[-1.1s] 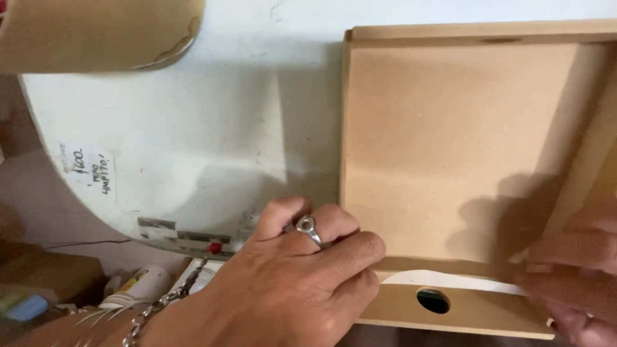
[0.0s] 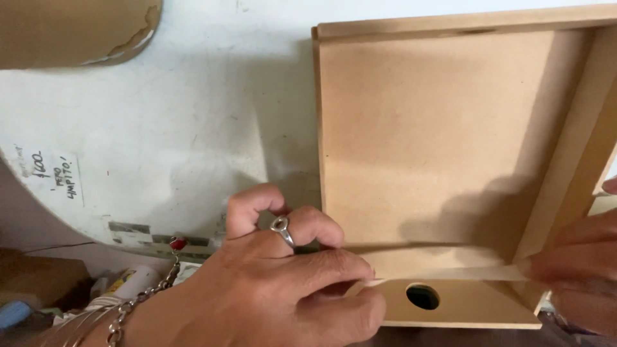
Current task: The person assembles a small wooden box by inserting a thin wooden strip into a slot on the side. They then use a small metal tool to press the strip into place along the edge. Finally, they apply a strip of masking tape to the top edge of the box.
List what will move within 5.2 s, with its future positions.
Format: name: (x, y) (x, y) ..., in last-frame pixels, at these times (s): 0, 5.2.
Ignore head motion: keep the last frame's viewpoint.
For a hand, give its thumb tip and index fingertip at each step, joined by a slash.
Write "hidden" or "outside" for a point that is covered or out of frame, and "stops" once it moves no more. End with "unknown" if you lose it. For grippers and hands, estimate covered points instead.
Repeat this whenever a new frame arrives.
shallow wooden box: (448, 169) (438, 179)
strip of masking tape: (445, 273) (417, 295)
left hand: (338, 289)/(363, 317) (350, 271)/(333, 288)
right hand: (550, 288)/(525, 275) (558, 235)/(529, 264)

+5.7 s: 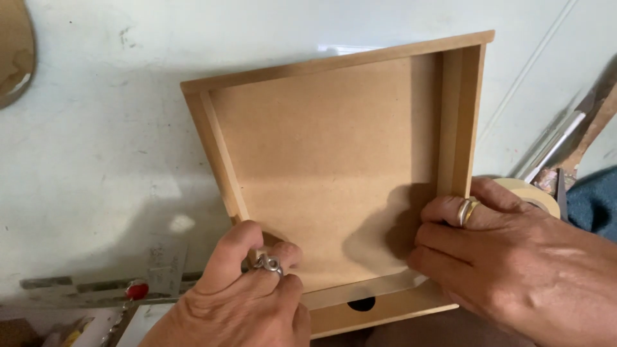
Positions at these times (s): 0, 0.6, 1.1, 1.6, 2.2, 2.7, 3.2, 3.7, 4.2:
shallow wooden box: (342, 183) (342, 186) (355, 191) (360, 188) (363, 183) (359, 183) (359, 189) stops
strip of masking tape: (355, 290) (354, 295) (353, 282) (355, 261) (363, 272) (359, 284) (355, 289) (356, 295) (356, 296)
left hand: (278, 282)/(277, 256) (298, 302)/(296, 331) (268, 278)/(251, 315) (258, 305)/(254, 334) (267, 308)/(264, 330) (277, 311)/(273, 322) (274, 316)/(261, 343) (288, 326)/outside (292, 320)/outside
right hand: (459, 219)/(449, 213) (435, 267)/(442, 261) (408, 258)/(406, 244) (419, 254)/(418, 256) (443, 257)/(420, 259) (426, 267)/(411, 260) (457, 230)/(432, 235) (452, 190)/(459, 235) (450, 192)/(461, 233)

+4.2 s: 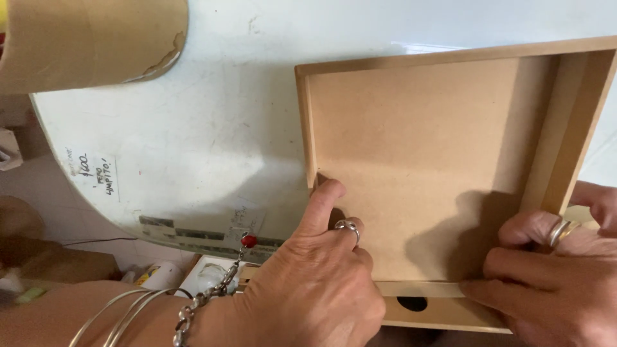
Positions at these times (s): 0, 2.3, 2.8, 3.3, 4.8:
shallow wooden box: (441, 188) (437, 192) (440, 191) (440, 190) (428, 191)
strip of masking tape: (419, 289) (413, 294) (415, 291) (413, 280) (418, 259)
left hand: (356, 295)/(331, 320) (336, 276)/(314, 291) (336, 272)/(320, 290) (321, 288)/(309, 307) (322, 281)/(316, 304)
right hand: (544, 204)/(551, 251) (497, 270)/(486, 290) (502, 268)/(491, 286) (517, 263)/(490, 262) (499, 259)/(473, 233)

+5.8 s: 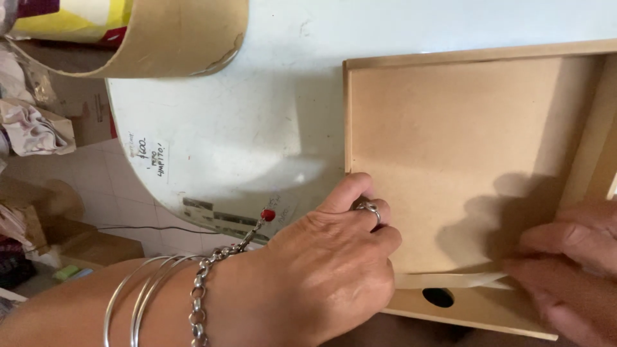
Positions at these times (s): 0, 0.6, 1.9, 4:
left hand: (351, 266)/(345, 286) (353, 264)/(342, 286) (368, 263)/(350, 286) (380, 297)/(358, 302)
right hand: (521, 267)/(504, 261) (525, 271)/(506, 258) (523, 282)/(503, 267) (558, 284)/(518, 267)

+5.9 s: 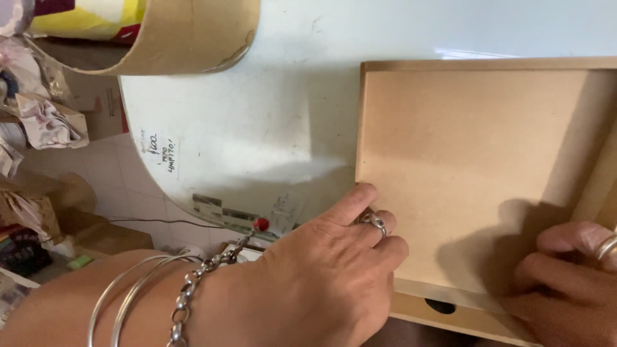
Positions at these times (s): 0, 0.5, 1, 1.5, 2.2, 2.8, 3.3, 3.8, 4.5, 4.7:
shallow wooden box: (480, 196) (468, 187) (464, 178) (465, 180) (458, 183) (479, 183) (486, 183) (476, 185) (462, 192) (453, 191)
strip of masking tape: (445, 294) (444, 284) (478, 291) (537, 301) (482, 290) (440, 287) hidden hidden hidden (473, 227)
left hand: (374, 252)/(355, 282) (393, 261)/(357, 276) (446, 305)/(420, 300) (524, 303)/(489, 292) (442, 309)/(410, 307) (396, 287)/(377, 292) (389, 286)/(375, 295) (404, 284)/(396, 282) (374, 273)/(371, 262) (361, 248)/(375, 228)
right hand: (523, 305)/(514, 324) (557, 277)/(559, 280) outside/(591, 266) outside/(583, 247) (555, 312)/(578, 308) (488, 313)/(521, 323) (464, 306)/(478, 318) (437, 301)/(450, 291) (410, 301)/(403, 288) (404, 295)/(384, 279)

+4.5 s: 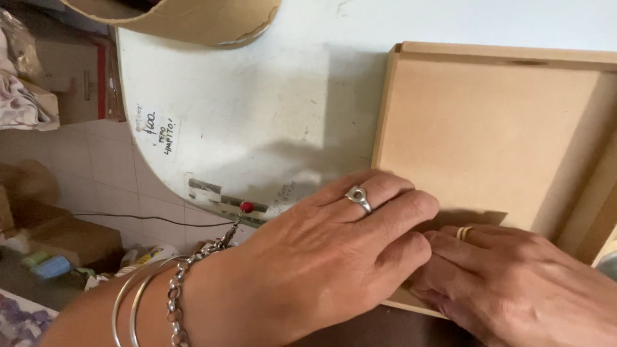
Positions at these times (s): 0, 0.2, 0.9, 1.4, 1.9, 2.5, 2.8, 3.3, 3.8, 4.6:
shallow wooden box: (496, 178) (493, 175) (480, 174) (472, 171) (467, 168) (474, 164) (476, 162) (475, 164) stops
strip of masking tape: hidden (489, 220) (483, 215) (488, 209) (499, 214) (495, 205) (485, 208) stops
left hand: (399, 262)/(397, 249) (391, 234)/(404, 214) (372, 218)/(376, 217) (373, 211)/(372, 219) (376, 216)/(373, 216) (378, 215)/(376, 215) (382, 214)/(378, 216) stops
right hand: (424, 293)/(414, 281) (418, 288)/(396, 272) (419, 288)/(396, 269) (404, 283)/(383, 263) (405, 293)/(378, 268) (411, 276)/(390, 262) (405, 281)/(379, 266) (400, 290)/(366, 271) (403, 288)/(364, 270) (398, 284)/(363, 269)

